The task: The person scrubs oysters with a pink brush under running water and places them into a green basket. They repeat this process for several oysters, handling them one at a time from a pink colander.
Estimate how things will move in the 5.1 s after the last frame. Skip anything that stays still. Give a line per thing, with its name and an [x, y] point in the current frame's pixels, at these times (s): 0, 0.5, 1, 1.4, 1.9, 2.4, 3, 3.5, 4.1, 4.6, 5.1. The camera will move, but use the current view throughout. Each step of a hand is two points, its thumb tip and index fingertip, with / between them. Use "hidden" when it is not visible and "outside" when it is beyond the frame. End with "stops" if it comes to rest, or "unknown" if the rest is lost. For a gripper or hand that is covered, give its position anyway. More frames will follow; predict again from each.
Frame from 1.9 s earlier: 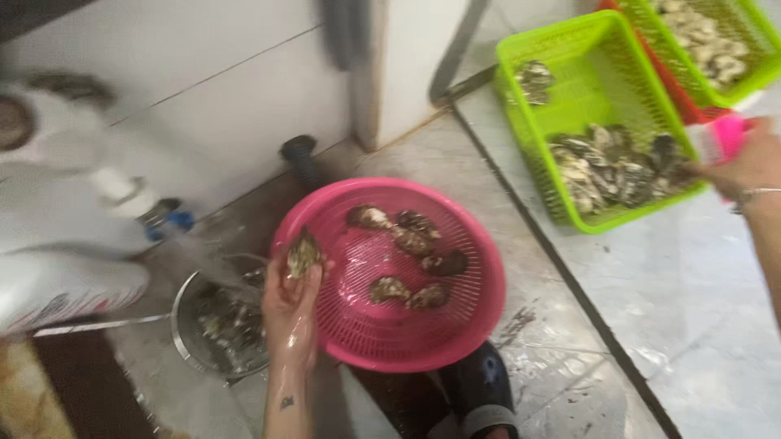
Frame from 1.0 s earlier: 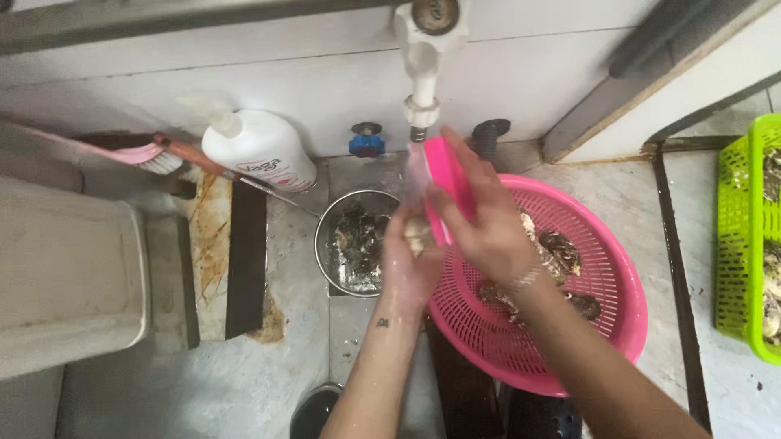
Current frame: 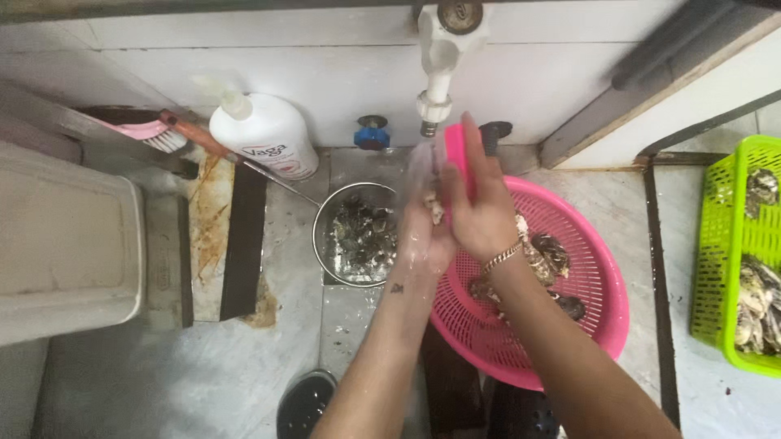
pink scrub brush: [455, 165] [446, 211] [470, 159] [451, 201] [432, 228] [479, 207] [453, 180] [445, 201] [473, 229] [486, 190] [452, 219]
oyster: [434, 206] [437, 209] [440, 212] [432, 214] [422, 215] [413, 217] [435, 220] [437, 204] [440, 183] [434, 201] hidden
left hand: [416, 141]/[443, 155] [426, 173]/[433, 168] [415, 170]/[436, 148] [391, 178]/[431, 160] [376, 178]/[438, 171] [395, 190]/[422, 184] [396, 174]/[436, 162] [387, 169]/[429, 158] [430, 169]/[451, 154] [409, 167]/[441, 169] [409, 184]/[436, 151]
right hand: [433, 211]/[437, 161] [430, 236]/[444, 204] [474, 157]/[482, 106] [440, 216]/[439, 177] [405, 253]/[416, 206] [469, 219]/[480, 165] [440, 209]/[453, 150] [428, 214]/[435, 191] [485, 234]/[481, 190] [492, 196]/[505, 148] [423, 243]/[429, 209]

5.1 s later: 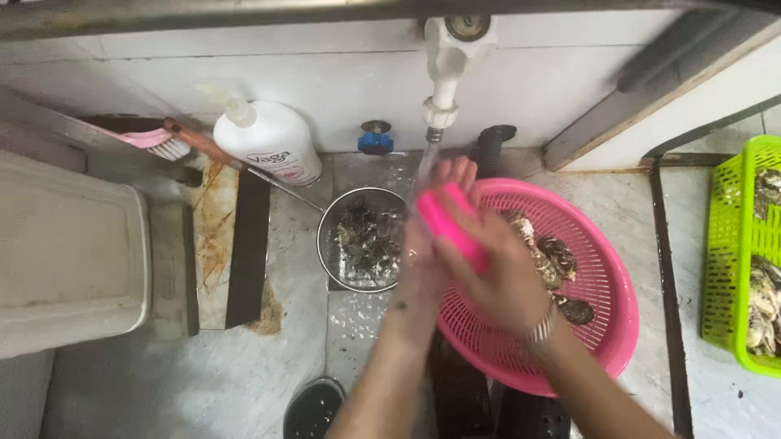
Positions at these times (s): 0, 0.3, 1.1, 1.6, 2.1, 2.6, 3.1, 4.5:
pink scrub brush: [451, 226] [429, 226] [465, 164] [431, 223] [484, 158] [430, 240] [469, 174] [454, 197]
oyster: hidden hidden [444, 209] [434, 221] [423, 234] [430, 227] [436, 221] [426, 228]
left hand: [408, 191]/[433, 157] [425, 191]/[426, 161] [428, 172]/[443, 159] [417, 183]/[432, 175] [416, 190]/[432, 174] [394, 223]/[426, 177] [430, 210]/[451, 199] [425, 205]/[428, 191]
right hand: [424, 250]/[429, 216] [402, 249]/[404, 206] [449, 181]/[462, 128] [432, 226]/[435, 179] [476, 158]/[493, 112] [417, 262]/[424, 206] [443, 212]/[455, 161] [443, 213]/[453, 157]

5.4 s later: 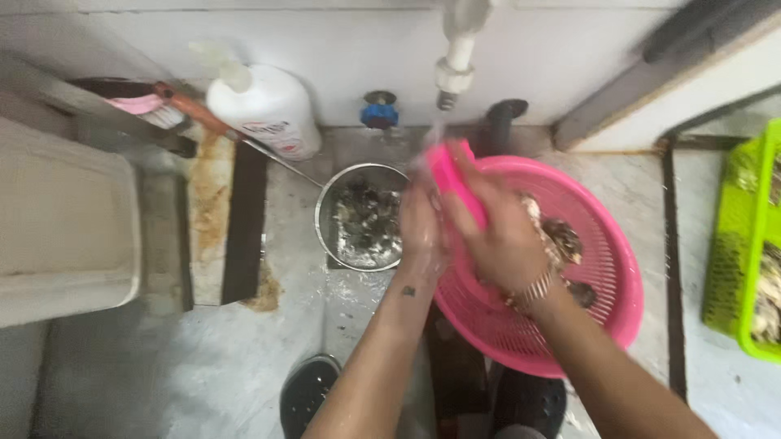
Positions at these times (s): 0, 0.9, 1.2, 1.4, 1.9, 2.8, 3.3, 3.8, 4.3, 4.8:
pink scrub brush: [455, 183] [453, 185] [446, 203] [440, 200] [447, 209] [459, 138] [446, 206] [443, 200] [510, 198] [443, 196]
left hand: [421, 182]/[441, 158] [439, 202]/[422, 162] [427, 200]/[438, 175] [437, 193]/[450, 182] [431, 197]/[442, 197] [412, 151]/[436, 142] [422, 166]/[445, 175] [435, 169]/[451, 174] [404, 164]/[422, 151] [402, 177]/[440, 160]
right hand: [442, 201]/[443, 152] [432, 211]/[438, 159] [438, 225]/[440, 167] [426, 221]/[429, 181] [434, 227]/[438, 183] [447, 181]/[457, 126] [441, 230]/[441, 178] [425, 222]/[430, 161] [511, 204]/[506, 183] [426, 214]/[435, 158]

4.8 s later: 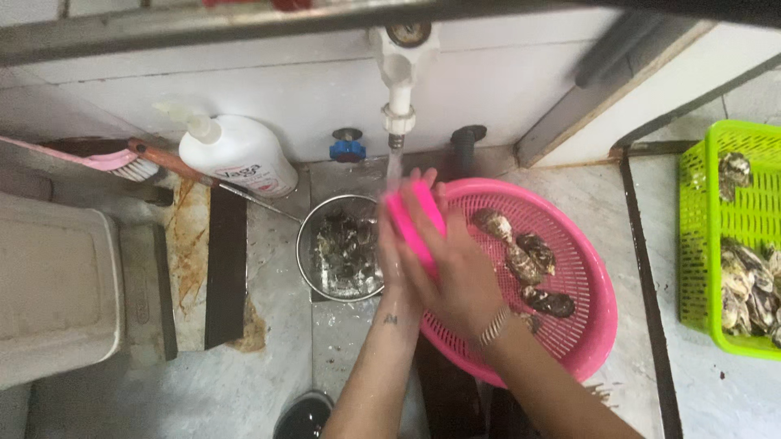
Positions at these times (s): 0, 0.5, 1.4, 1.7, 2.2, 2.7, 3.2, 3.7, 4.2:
pink scrub brush: [416, 226] [445, 212] [544, 265] [616, 284] outside [658, 244] [394, 200] [420, 193] [395, 243]
oyster: [404, 225] [402, 222] [467, 262] [543, 291] [761, 328] [741, 331] stops
oyster: [475, 298] [475, 298] [475, 298] [475, 298] [464, 308] [425, 226] hidden hidden hidden
left hand: [379, 209]/[416, 189] [387, 188]/[404, 174] [464, 255]/[466, 239] [507, 277]/[514, 271] [464, 335]/[478, 306] [422, 223]/[440, 198] [380, 179]/[395, 169] [391, 193]/[415, 168] [383, 194]/[401, 173]
right hand: [401, 244]/[405, 191] [434, 226]/[436, 191] [512, 273]/[525, 259] [580, 300]/[608, 259] [770, 347]/outside [653, 240]/[682, 205] [371, 232]/[374, 182] [404, 219]/[410, 177] [398, 259]/[400, 223]

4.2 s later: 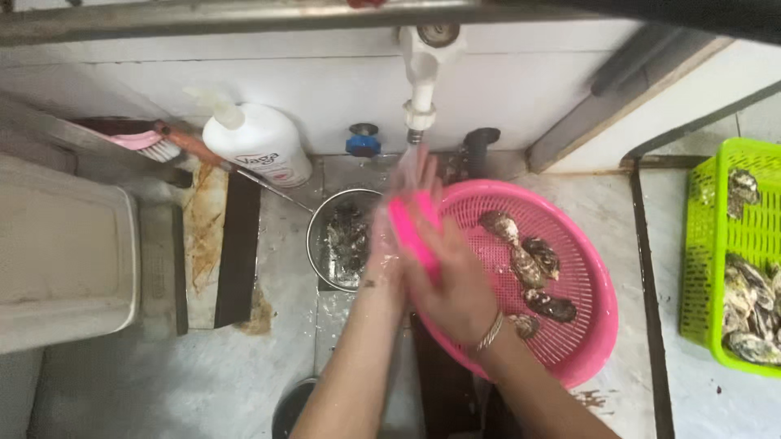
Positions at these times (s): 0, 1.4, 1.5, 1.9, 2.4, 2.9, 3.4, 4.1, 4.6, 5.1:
pink scrub brush: [415, 232] [478, 221] [477, 222] [482, 221] [485, 224] [490, 225] [493, 225] [423, 215] [450, 166] [435, 228]
left hand: [405, 185]/[424, 166] [422, 182]/[437, 178] [424, 192]/[427, 174] [430, 194]/[462, 180] [423, 199]/[428, 176] [407, 195]/[451, 208] [415, 202]/[453, 234] [386, 177]/[389, 178] [435, 212]/[420, 182] [413, 170]/[406, 166]
right hand: [416, 247]/[421, 213] [474, 235]/[487, 186] [476, 237]/[489, 189] [487, 234]/[500, 185] [491, 235]/[507, 183] [497, 236]/[512, 186] [498, 237]/[514, 186] [426, 218]/[420, 176] [438, 187]/[440, 139] [430, 240]/[437, 208]

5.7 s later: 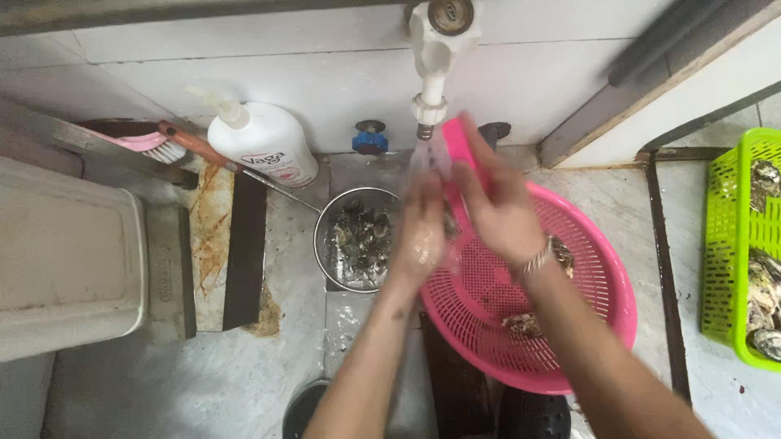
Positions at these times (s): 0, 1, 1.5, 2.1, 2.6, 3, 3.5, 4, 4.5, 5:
pink scrub brush: [461, 161] [446, 219] [468, 158] [474, 228] [440, 206] [467, 166] [463, 221] [477, 154] [482, 152] [512, 158]
oyster: [448, 222] [444, 223] [442, 223] [435, 218] [441, 219] [448, 220] [438, 196] [459, 223] stops
left hand: [410, 182]/[435, 191] [401, 174]/[441, 156] [411, 185]/[439, 174] [425, 185]/[434, 180] [417, 174]/[434, 174] [418, 182]/[447, 178] [441, 175]/[447, 150] [433, 193]/[454, 182] [437, 198]/[461, 178] [453, 209]/[471, 207]
right hand: [457, 180]/[457, 132] [426, 240]/[430, 196] [454, 176]/[464, 122] [465, 246]/[480, 194] [425, 227]/[431, 185] [462, 216]/[460, 173] [460, 227]/[472, 175] [473, 156]/[491, 104] [465, 181]/[477, 128] [511, 159]/[525, 104]

